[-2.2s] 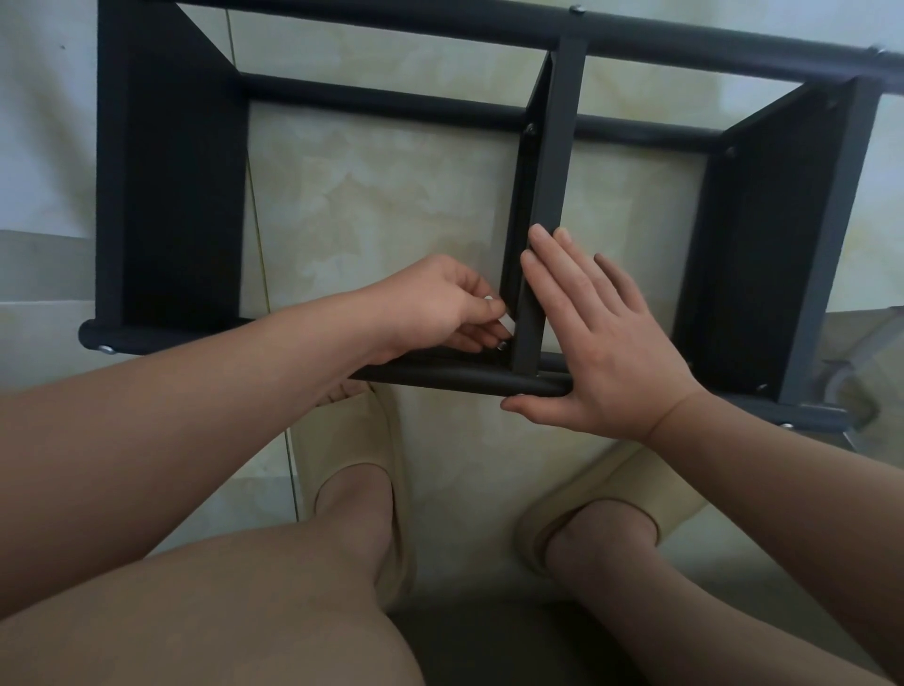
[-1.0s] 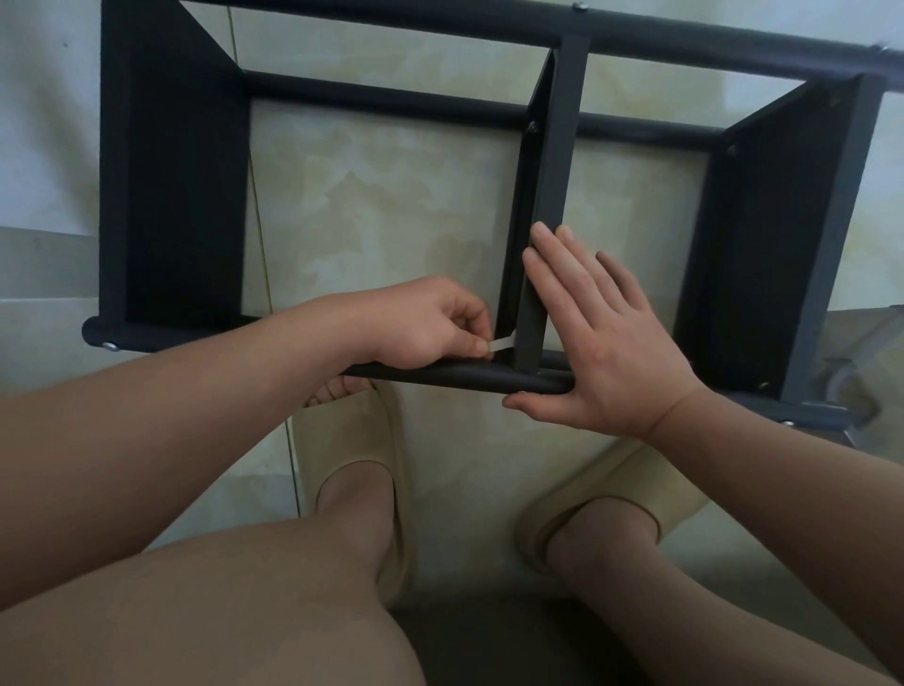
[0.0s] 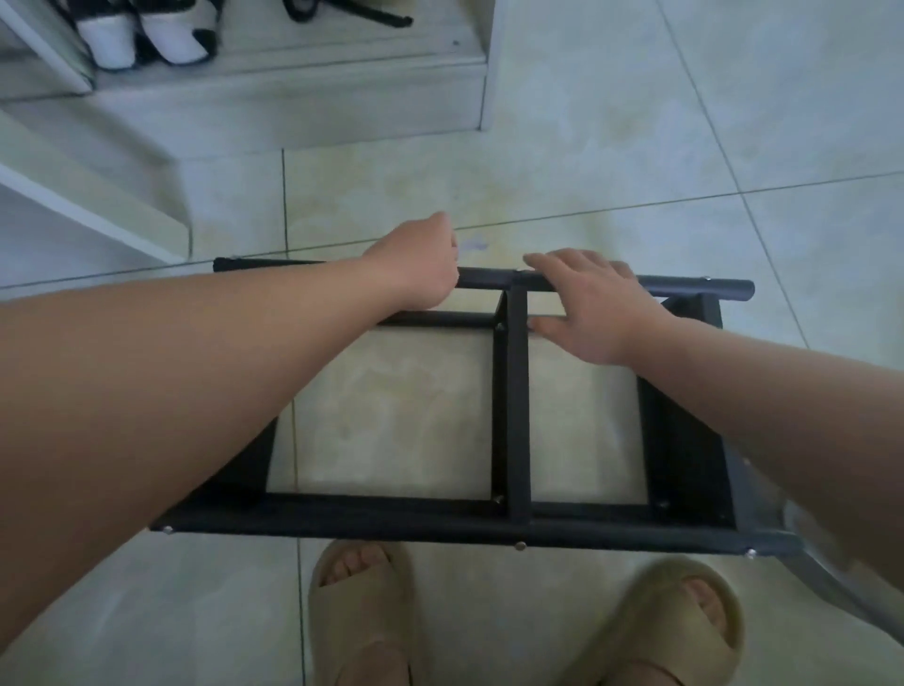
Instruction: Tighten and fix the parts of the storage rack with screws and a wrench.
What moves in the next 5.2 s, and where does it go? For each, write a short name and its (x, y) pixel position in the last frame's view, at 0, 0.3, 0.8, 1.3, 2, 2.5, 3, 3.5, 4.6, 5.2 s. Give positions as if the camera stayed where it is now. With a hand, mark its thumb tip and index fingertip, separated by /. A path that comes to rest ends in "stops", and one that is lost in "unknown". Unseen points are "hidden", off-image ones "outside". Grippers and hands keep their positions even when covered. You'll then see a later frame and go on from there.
black three-tier storage rack: (511, 410) (508, 414) (514, 413) (513, 542) (546, 632) (543, 596) (554, 567) (556, 579) stops
small silver wrench: (463, 246) (463, 250) (462, 260) (440, 481) (475, 607) (496, 592) (515, 578) (533, 566) stops
left hand: (440, 250)/(440, 255) (444, 251)/(437, 257) (416, 270)/(419, 306) (396, 506)/(393, 481) (428, 620)/(432, 618) (441, 605)/(449, 626) (497, 595)/(507, 613) (525, 546)/(527, 554) (530, 536)/(537, 555) (527, 544)/(537, 570)
right hand: (529, 316)/(525, 254) (543, 287)/(545, 280) (575, 313)/(575, 289) (610, 582)/(582, 527) outside/(611, 546) outside/(538, 470) outside/(538, 469) outside/(538, 469) outside/(539, 470) outside/(539, 470)

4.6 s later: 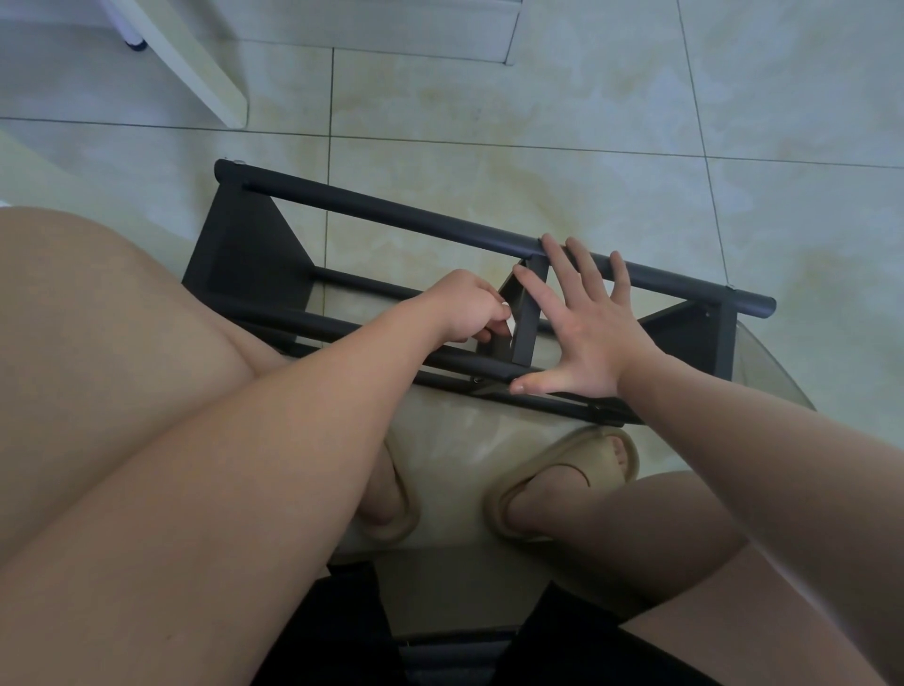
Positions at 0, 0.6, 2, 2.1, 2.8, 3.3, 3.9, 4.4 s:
small silver wrench: (508, 320) (506, 323) (498, 341) (498, 343) (498, 336) (507, 319) stops
left hand: (507, 305)/(510, 312) (504, 310)/(508, 324) (485, 342)/(494, 353) (484, 340)/(493, 352) (479, 327)/(498, 330) (506, 305)/(507, 309) stops

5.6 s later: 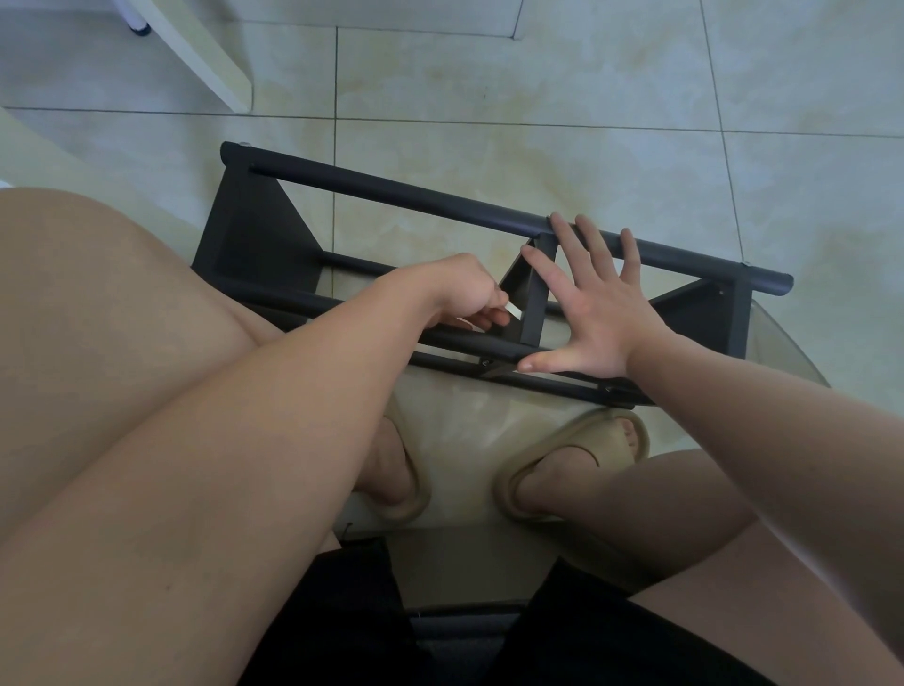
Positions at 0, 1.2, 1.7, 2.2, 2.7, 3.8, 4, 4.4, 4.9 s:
small silver wrench: (511, 308) (508, 328) (506, 316) (515, 302) (518, 295) (514, 307) (513, 307) (511, 313) (510, 323)
left hand: (502, 295)/(505, 311) (487, 331)/(498, 338) (491, 306)/(507, 310) (511, 300)/(512, 295) (517, 294)/(518, 288) (509, 294)/(513, 306) (505, 297)/(512, 308) (498, 304)/(509, 315) (493, 321)/(501, 329)

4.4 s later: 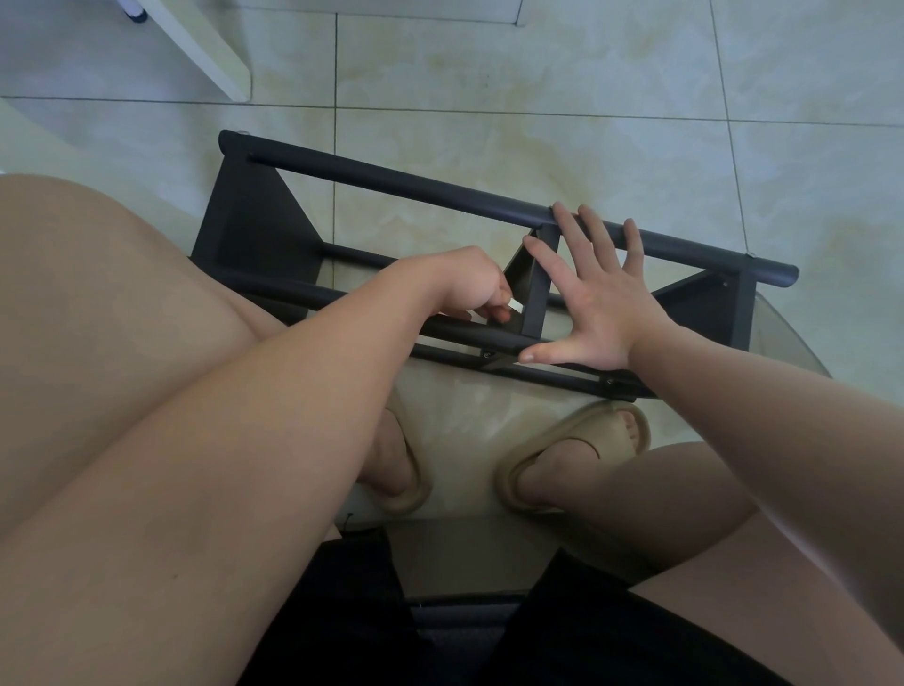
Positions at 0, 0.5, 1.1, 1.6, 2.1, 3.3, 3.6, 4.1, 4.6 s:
left hand: (500, 295)/(510, 307) (494, 313)/(503, 321) (497, 305)/(508, 305) (513, 288)/(515, 287) (514, 274)/(516, 278) (507, 285)/(514, 297) (502, 287)/(512, 300) (494, 305)/(505, 319) (493, 316)/(500, 322)

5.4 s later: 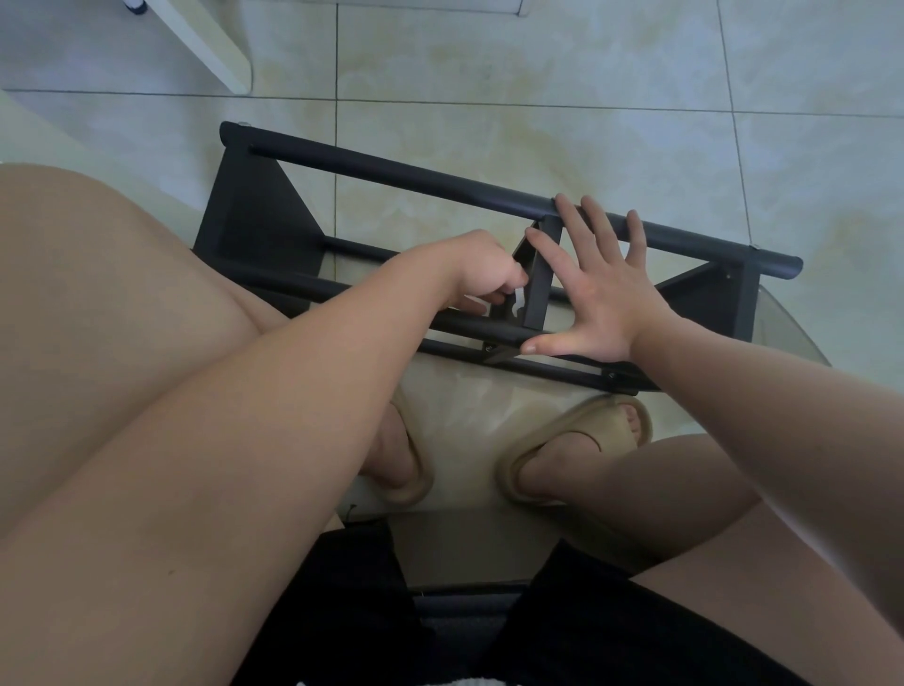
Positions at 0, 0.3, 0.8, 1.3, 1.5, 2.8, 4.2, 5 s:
small silver wrench: (518, 294) (519, 279) (522, 282) (520, 285) (520, 287) (513, 299) (512, 288) (521, 274)
left hand: (518, 281)/(518, 287) (518, 281)/(524, 274) (519, 272)/(526, 270) (516, 276)/(522, 275) (516, 272)/(517, 282) (501, 285)/(509, 299) (501, 272)/(515, 276) (517, 265)/(516, 261)

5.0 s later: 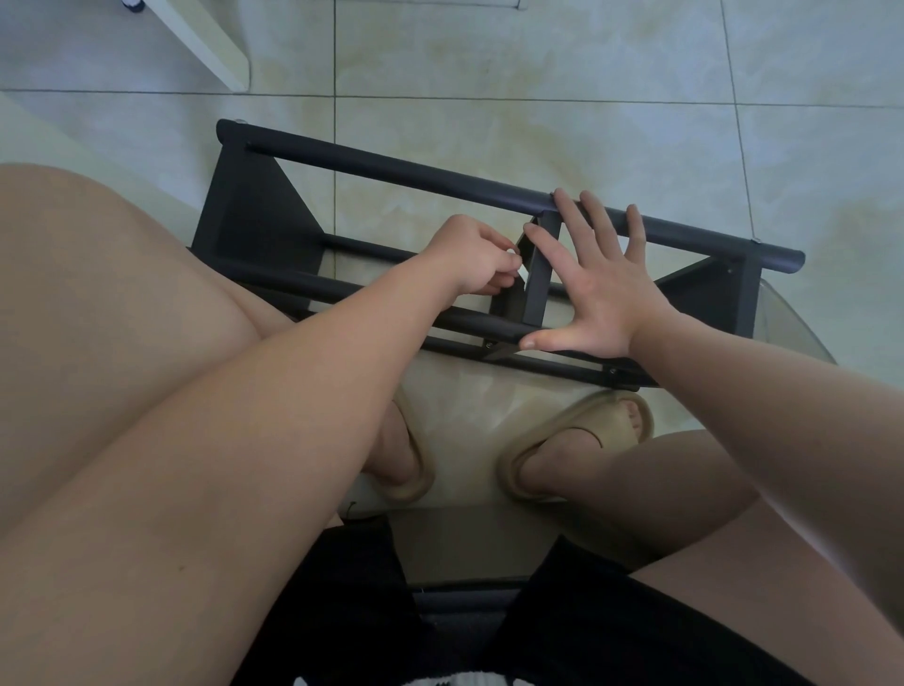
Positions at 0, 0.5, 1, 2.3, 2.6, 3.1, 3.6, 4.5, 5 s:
black three-tier storage rack: (535, 273) (536, 272) (536, 272) (535, 272) (534, 272) (536, 273) (535, 272) (523, 293) (526, 280)
small silver wrench: (520, 270) (520, 277) (518, 284) (514, 294) (515, 294) (516, 285) (514, 293) (508, 224) (505, 168)
left hand: (515, 261)/(515, 257) (516, 268)/(517, 268) (514, 273)/(512, 284) (497, 287)/(508, 300) (500, 287)/(508, 302) (497, 276)/(514, 289) (497, 283)/(509, 297) (483, 218)/(476, 229) (476, 184)/(475, 178)
right hand: (514, 338)/(529, 225) (515, 338)/(529, 225) (514, 338)/(530, 225) (515, 338)/(529, 224) (515, 337)/(529, 224) (514, 338)/(529, 225) (515, 338)/(530, 225) (539, 288)/(551, 188) (593, 235)/(603, 235)

